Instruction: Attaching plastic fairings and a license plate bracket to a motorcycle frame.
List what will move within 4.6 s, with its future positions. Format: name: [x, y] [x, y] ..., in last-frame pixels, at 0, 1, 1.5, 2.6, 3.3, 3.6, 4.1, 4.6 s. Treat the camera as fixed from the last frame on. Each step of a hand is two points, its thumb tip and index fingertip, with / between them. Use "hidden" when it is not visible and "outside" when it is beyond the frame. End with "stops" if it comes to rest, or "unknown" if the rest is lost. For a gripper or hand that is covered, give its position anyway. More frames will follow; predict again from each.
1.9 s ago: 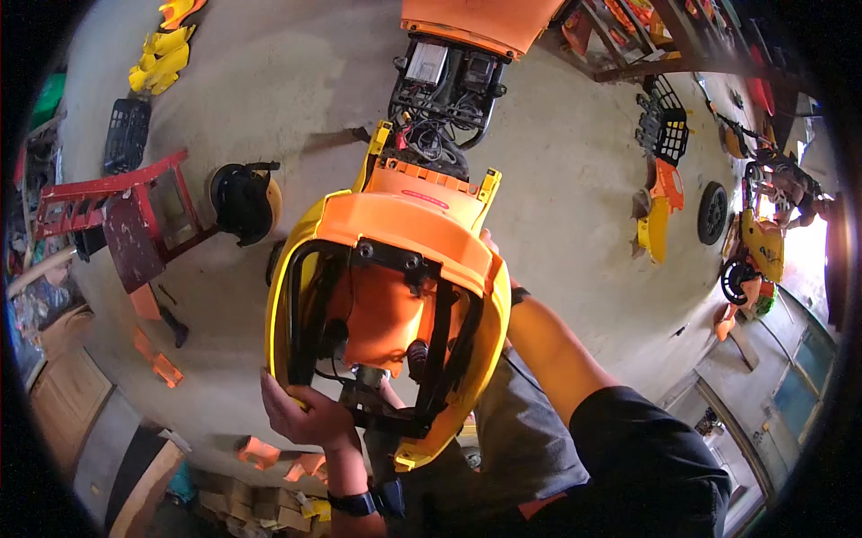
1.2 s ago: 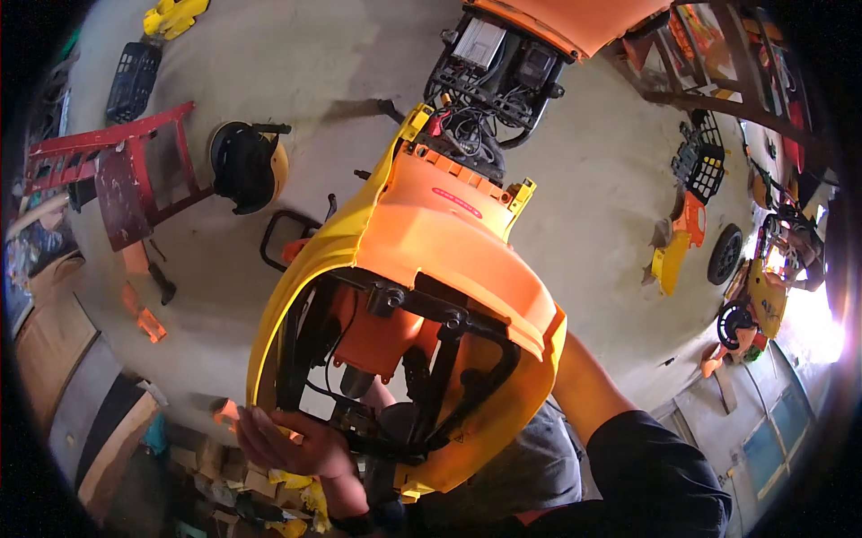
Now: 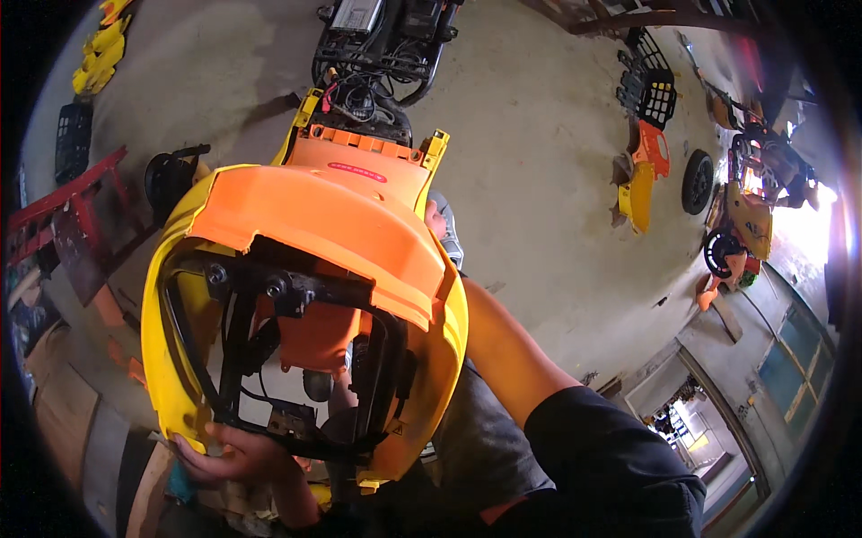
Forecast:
yellow side fairing: [442, 363] [447, 333] [483, 327] [381, 294] [301, 285] [291, 278] [344, 333] [343, 333]
yellow side fairing: [164, 289] [169, 306] [173, 321] [157, 306] [146, 320] [144, 342] stops
left hand: [202, 426]/[172, 434] [205, 423]/[174, 419] [206, 427]/[176, 419] [189, 425]/[154, 417] [195, 447]/[174, 449] [296, 509]/[277, 510] [348, 491]/[328, 489] [333, 484]/[311, 482]
right hand: [431, 199]/[412, 209] [455, 241]/[438, 259] [469, 215]/[461, 233] [468, 244]/[467, 242] [420, 239]/[422, 191] [400, 243]/[402, 184] [401, 235]/[404, 188] [401, 223]/[399, 181]

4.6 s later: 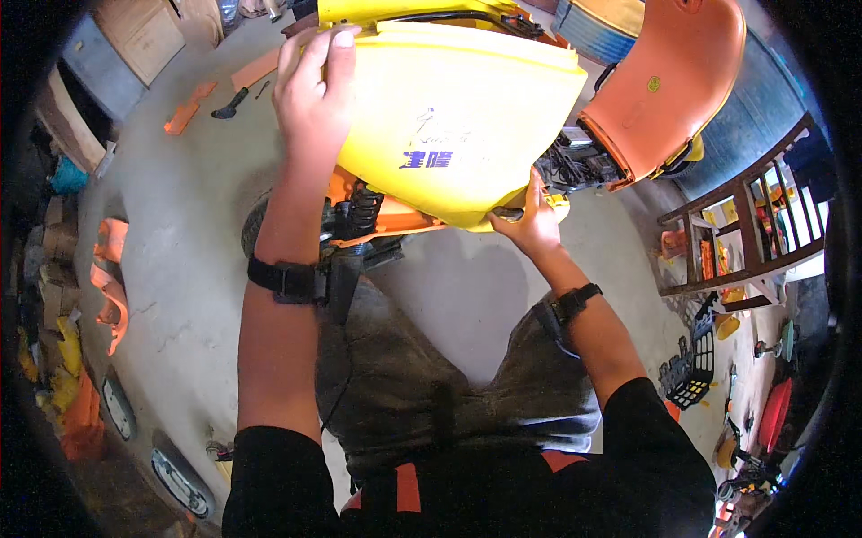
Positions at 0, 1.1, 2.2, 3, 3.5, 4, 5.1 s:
yellow side fairing: [451, 124] [452, 125] [470, 131] [462, 128] [463, 130] [466, 134] [464, 138]
left hand: [350, 39]/[347, 29] [347, 68]/[352, 53] [384, 39]/[358, 20] [464, 45]/[409, 62] [467, 50]/[412, 61] [470, 54]/[413, 61] [477, 53]/[422, 57]
right hand: [494, 217]/[539, 167] [549, 181]/[541, 172] [521, 191]/[525, 186] [544, 181]/[537, 183] [531, 183]/[534, 181] [514, 193]/[528, 180] [516, 188]/[534, 169]

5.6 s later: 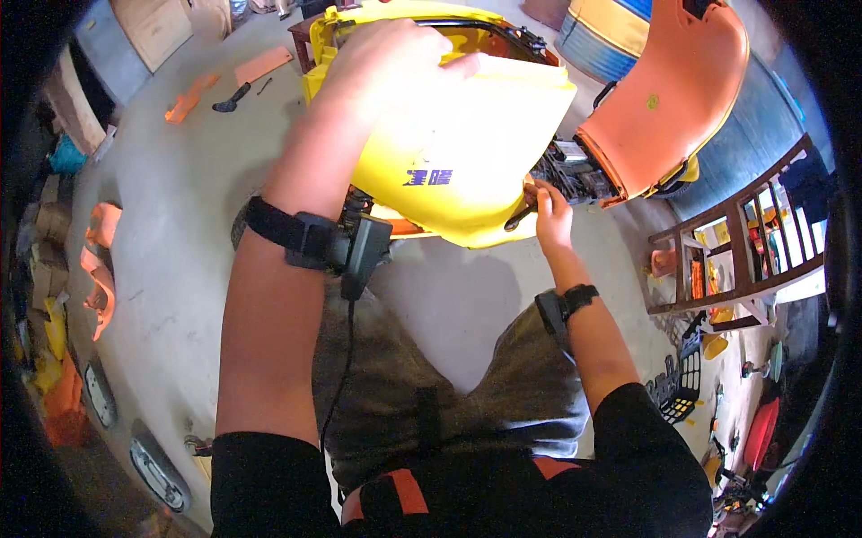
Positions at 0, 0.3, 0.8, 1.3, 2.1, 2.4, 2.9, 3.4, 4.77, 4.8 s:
yellow side fairing: [458, 151] [458, 151] [455, 146] [477, 133] [445, 145] [450, 121] [452, 120] [467, 127] [503, 129] [503, 132]
left hand: [474, 65]/[425, 62] [469, 64]/[426, 65] [474, 68]/[418, 69] [475, 65]/[417, 71] [469, 86]/[411, 83] [446, 63]/[410, 78] [454, 113]/[408, 116] [228, 387]/[251, 356] [121, 88]/[125, 104] [139, 80]/[143, 95]
right hand: [539, 190]/[533, 183] [548, 191]/[540, 178] [536, 185]/[534, 163] [457, 309]/[450, 296] [483, 53]/[494, 75] [477, 62]/[484, 70] [480, 120]/[487, 107] [668, 328]/[641, 305] [371, 140]/[363, 176] [371, 145]/[360, 181]

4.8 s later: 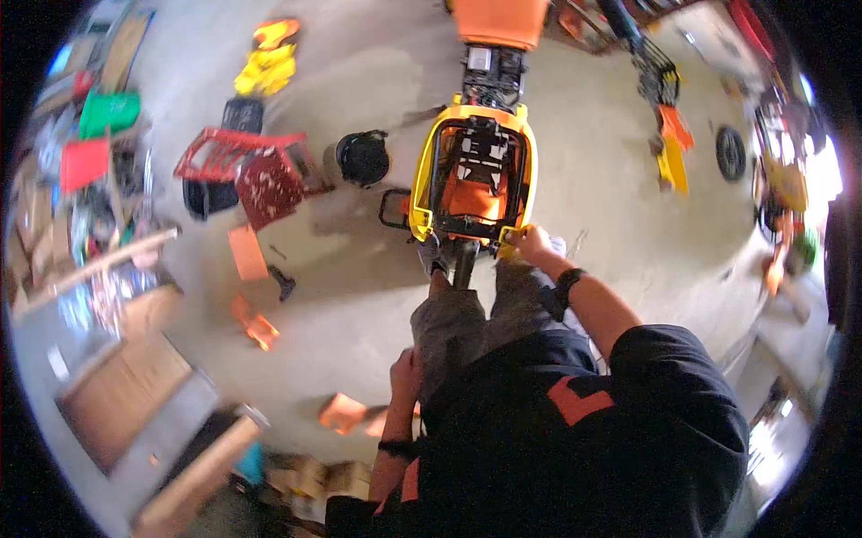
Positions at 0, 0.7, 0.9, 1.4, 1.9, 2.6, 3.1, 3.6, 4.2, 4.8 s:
left hand: [418, 352]/[418, 349] [428, 204]/[415, 194] [424, 205]/[414, 191] [430, 212]/[421, 206] [443, 210]/[436, 212] [303, 322]/[307, 319] [285, 350]/[291, 346] [255, 289]/[261, 285] [248, 277]/[254, 272] [232, 256]/[239, 256]
right hand: [503, 232]/[509, 238] [509, 232]/[518, 237] [506, 234]/[517, 240] [508, 235]/[511, 242] [584, 420]/[578, 421] [519, 392]/[515, 386] [490, 394]/[488, 380] [454, 407]/[453, 399] [412, 387]/[418, 380] [444, 330]/[446, 322]

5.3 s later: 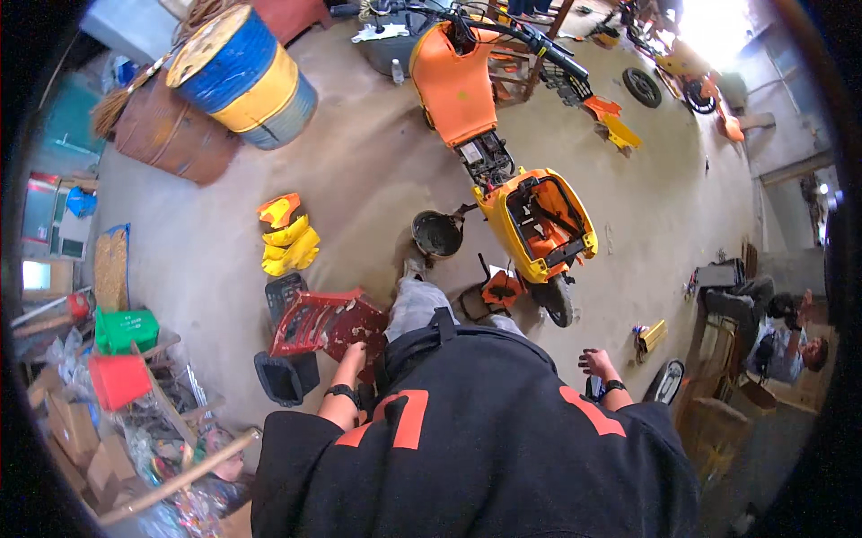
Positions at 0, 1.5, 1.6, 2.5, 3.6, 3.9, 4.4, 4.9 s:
left hand: [365, 343]/[373, 345] [302, 227]/[309, 229] [300, 229]/[306, 231] [358, 147]/[361, 153] [299, 142]/[298, 145] [272, 140]/[276, 145] [313, 131]/[313, 133] [403, 140]/[401, 143]
right hand: [583, 355]/[581, 351] [490, 313]/[494, 309] [485, 338]/[490, 324] [426, 344]/[420, 345] [342, 331]/[337, 330] [338, 328]/[338, 322] [346, 336]/[342, 333] [330, 306]/[332, 311]

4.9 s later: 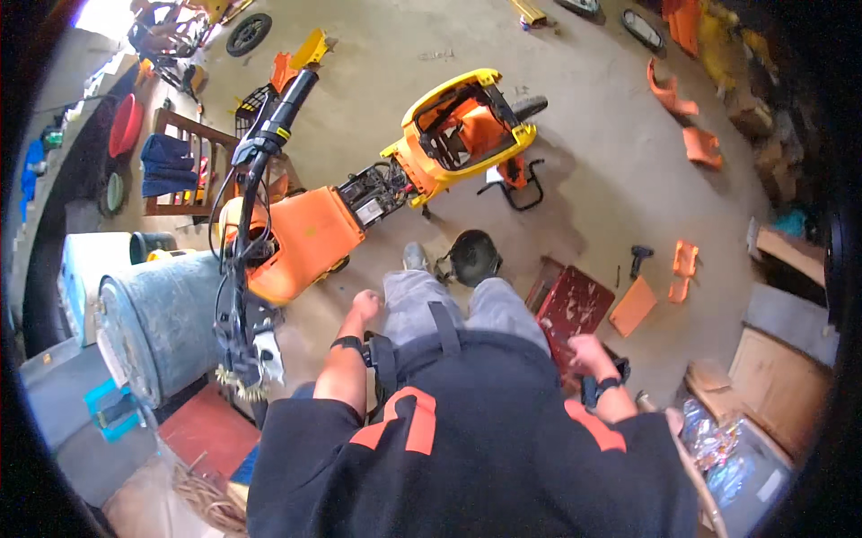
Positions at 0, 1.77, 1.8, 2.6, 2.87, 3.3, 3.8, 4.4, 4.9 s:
yellow side fairing: [471, 169] [466, 189] stops
left hand: [378, 295]/[380, 295] [417, 211]/[410, 207] [417, 210]/[411, 205] [425, 194]/[431, 197] [420, 192]/[428, 194] [417, 193]/[426, 197] stops
right hand: [570, 348]/[573, 345] [427, 196]/[430, 208] [426, 196]/[430, 208] [426, 195]/[431, 197] stops

